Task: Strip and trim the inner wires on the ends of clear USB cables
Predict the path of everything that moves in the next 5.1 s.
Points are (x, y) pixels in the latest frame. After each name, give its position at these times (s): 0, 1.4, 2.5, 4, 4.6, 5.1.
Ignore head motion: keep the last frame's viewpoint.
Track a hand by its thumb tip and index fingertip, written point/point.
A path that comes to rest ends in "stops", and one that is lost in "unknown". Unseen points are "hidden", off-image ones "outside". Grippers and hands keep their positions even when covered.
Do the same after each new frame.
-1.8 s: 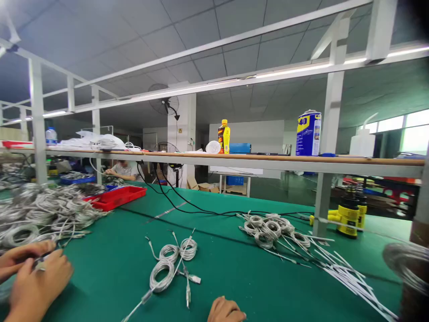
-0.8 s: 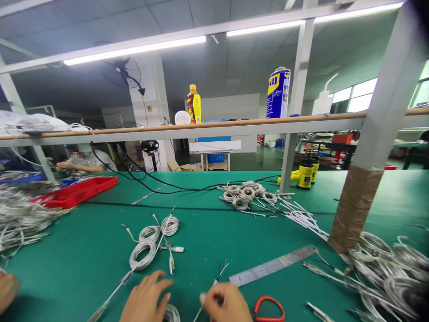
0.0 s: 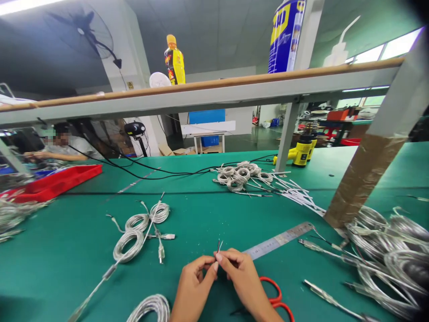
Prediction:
coiled clear USB cable: (150, 309) (146, 316) (148, 316) (143, 314) stops
left hand: (220, 262)/(223, 262) (213, 252)/(215, 256) (214, 266)/(216, 285) (205, 269)/(202, 292) (205, 270)/(204, 295) (204, 260)/(206, 283)
right hand: (217, 252)/(212, 265) (204, 276)/(199, 274) (214, 263)/(214, 269) (207, 271)/(204, 275) (208, 269)/(205, 277) (205, 260)/(208, 271)

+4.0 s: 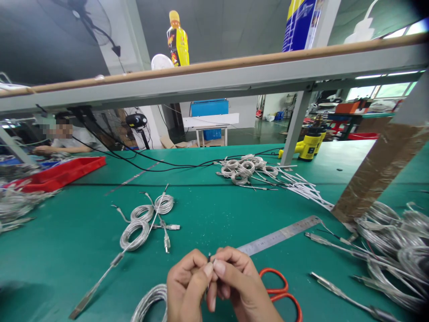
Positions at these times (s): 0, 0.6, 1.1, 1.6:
coiled clear USB cable: (151, 304) (150, 304) (150, 304) (140, 315)
left hand: (213, 261)/(211, 284) (214, 262)/(213, 286) (213, 252)/(214, 274) (213, 255)/(216, 237)
right hand: (216, 263)/(213, 267) (217, 261)/(213, 269) (214, 252)/(216, 263) (217, 252)/(216, 262)

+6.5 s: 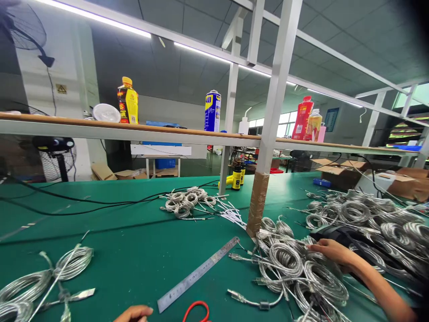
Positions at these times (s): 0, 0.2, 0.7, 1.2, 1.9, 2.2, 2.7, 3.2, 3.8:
coiled clear USB cable: (310, 250) (294, 242) (229, 208) outside (137, 317) (144, 310) outside (147, 303) outside

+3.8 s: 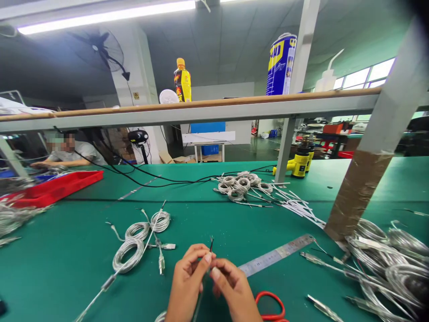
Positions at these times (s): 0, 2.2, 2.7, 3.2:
coiled clear USB cable: (162, 318) hidden hidden (128, 321)

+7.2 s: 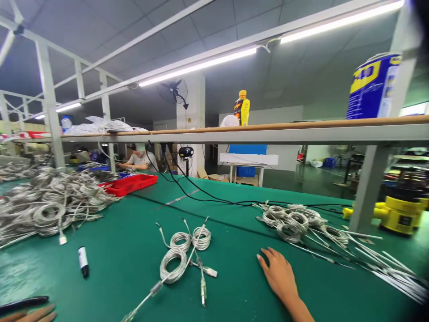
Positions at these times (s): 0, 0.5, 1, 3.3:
right hand: (261, 254)/(261, 252) (266, 205)/(269, 204) (284, 313)/(272, 304) outside

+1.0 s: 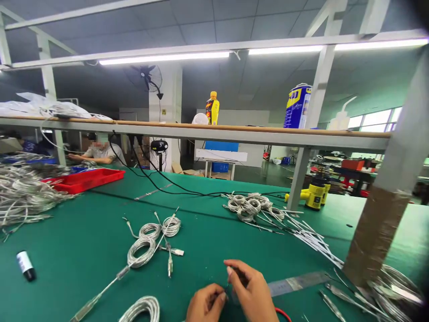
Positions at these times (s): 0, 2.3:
coiled clear USB cable: (140, 310) (146, 316)
left hand: (231, 291)/(228, 304) (235, 297)/(237, 312)
right hand: (230, 266)/(224, 263) outside

